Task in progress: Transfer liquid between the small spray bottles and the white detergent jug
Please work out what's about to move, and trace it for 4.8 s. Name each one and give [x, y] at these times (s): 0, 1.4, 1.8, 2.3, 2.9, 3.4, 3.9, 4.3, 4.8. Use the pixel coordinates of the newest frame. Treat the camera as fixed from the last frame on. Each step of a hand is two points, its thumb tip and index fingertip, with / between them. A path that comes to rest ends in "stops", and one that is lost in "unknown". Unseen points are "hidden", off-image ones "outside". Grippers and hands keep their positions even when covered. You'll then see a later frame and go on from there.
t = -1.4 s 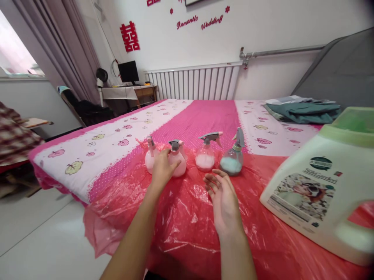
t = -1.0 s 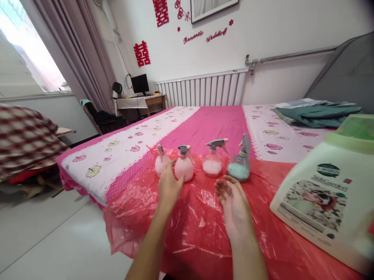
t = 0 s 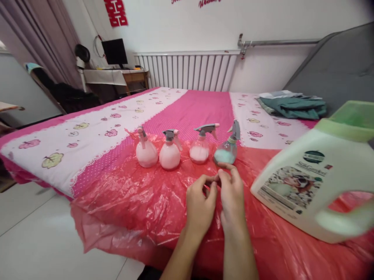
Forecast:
white detergent jug: [318, 180] [318, 180] [318, 180] [318, 180] [318, 180] outside hidden [291, 254] [281, 247]
translucent jug cap: [355, 114] [355, 114] [355, 114] [355, 114] [355, 114] outside [311, 110] [216, 148] [218, 161]
left hand: [214, 184]/[219, 185] [192, 182]/[206, 132] [207, 177]/[207, 129] [205, 169]/[206, 169] [216, 181]/[211, 188] [209, 194]/[209, 195] unknown
right hand: [218, 169]/[220, 165] [239, 184]/[275, 121] [237, 182]/[281, 133] [247, 166]/[238, 192] outside outside outside/[356, 241] [284, 227]/[306, 228] [280, 236]/[299, 228]

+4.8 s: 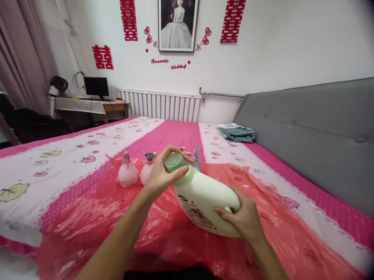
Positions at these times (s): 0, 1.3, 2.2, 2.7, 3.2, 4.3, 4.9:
white detergent jug: [205, 201] [213, 204] [245, 191] [237, 196] [236, 196] [213, 189] [202, 182]
translucent jug cap: [174, 163] [196, 159] [174, 192] [176, 188] stops
round pink spray bottle: [146, 174] [146, 174] [146, 174] [146, 174] [146, 174] [155, 174] [156, 163]
grey and pink spray head with tube: [150, 157] [150, 157] [150, 157] [150, 157] [150, 157] [151, 156] [152, 135]
left hand: [191, 166]/[184, 156] [202, 175]/[203, 148] [173, 187]/[172, 184] [172, 191]/[175, 185] [158, 168]/[156, 157] [152, 164]/[150, 154] [154, 147]/[150, 133]
right hand: [211, 204]/[224, 201] [216, 209]/[225, 200] [253, 200]/[265, 202] [246, 202]/[254, 206] [245, 202]/[253, 206] [225, 193]/[228, 193] [214, 183]/[215, 182]

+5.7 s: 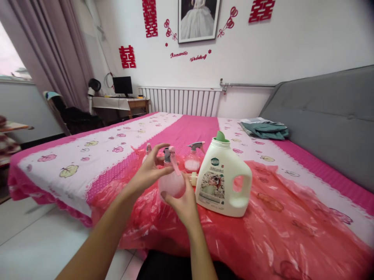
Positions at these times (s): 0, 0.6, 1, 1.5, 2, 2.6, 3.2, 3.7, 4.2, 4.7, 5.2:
round pink spray bottle: [172, 183] [174, 197] [180, 193] [185, 191] [185, 192] [184, 190] stops
grey and pink spray head with tube: [168, 155] [172, 166] [172, 168] [178, 161] [178, 161] [176, 159] [173, 146] [161, 125] [158, 121] [159, 124] [152, 121]
left hand: [177, 167]/[171, 148] [176, 170]/[176, 162] [181, 173]/[176, 162] [188, 167]/[178, 158] [190, 170]/[165, 154] [192, 172]/[182, 164] [181, 154]/[178, 151] [172, 134]/[170, 131] [171, 129]/[166, 127] [171, 131]/[166, 129] [166, 128]/[160, 128]
right hand: [160, 194]/[178, 171] [164, 209]/[178, 181] [167, 207]/[180, 182] [169, 200]/[187, 178] [168, 200]/[186, 177] [168, 199]/[187, 177] [171, 198]/[190, 177] [171, 200]/[188, 180] stops

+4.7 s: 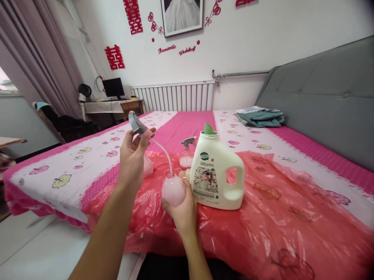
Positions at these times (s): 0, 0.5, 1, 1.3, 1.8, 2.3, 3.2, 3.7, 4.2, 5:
grey and pink spray head with tube: [137, 124] [127, 122] [121, 119] [125, 119] [127, 121] [129, 124] [127, 186] [135, 173] stops
left hand: [150, 131]/[147, 129] [142, 127]/[138, 128] [139, 125]/[134, 125] [142, 125]/[135, 125] [145, 129]/[138, 128] [148, 130]/[138, 131] [132, 178]/[132, 179] [139, 175]/[141, 176] [134, 178]/[127, 176] [139, 176]/[131, 172]

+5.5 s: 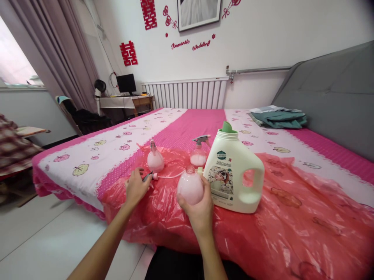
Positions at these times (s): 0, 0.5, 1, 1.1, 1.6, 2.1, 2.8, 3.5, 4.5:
white detergent jug: [233, 172] [233, 172] [235, 170] [240, 171] [244, 175] [234, 185] [235, 182] [233, 179] [230, 177]
round pink spray bottle: [191, 187] [215, 188] [287, 205] [293, 208] [315, 217] [321, 178] [327, 173] [315, 156] [302, 145]
left hand: [152, 175]/[145, 172] [175, 169]/[174, 166] [224, 173]/[205, 148] [226, 170]/[214, 144] [238, 188]/[219, 158] [234, 195]/[212, 171] [233, 193]/[216, 170] [234, 191]/[218, 167] [233, 189]/[216, 166]
right hand: [181, 193]/[198, 175] [200, 192]/[229, 176] [273, 206]/[305, 201] [278, 209]/[309, 203] [298, 216]/[326, 204] [292, 190]/[324, 154] [306, 188]/[318, 149] [317, 169]/[298, 132] [322, 154]/[278, 129]

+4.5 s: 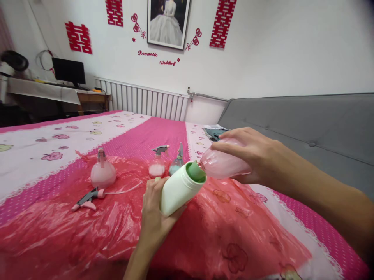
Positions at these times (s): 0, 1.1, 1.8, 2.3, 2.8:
white detergent jug: [181, 189] [176, 189] [175, 188] [175, 188] [172, 187]
round pink spray bottle: [224, 161] [217, 156] [213, 154] [208, 151] [200, 145]
left hand: [184, 200]/[170, 180] [181, 201]/[165, 181] [181, 200]/[163, 180] stops
right hand: [234, 167]/[211, 150] [231, 163]/[206, 146] [226, 158]/[202, 142] [232, 144]/[197, 142] [220, 138]/[186, 139]

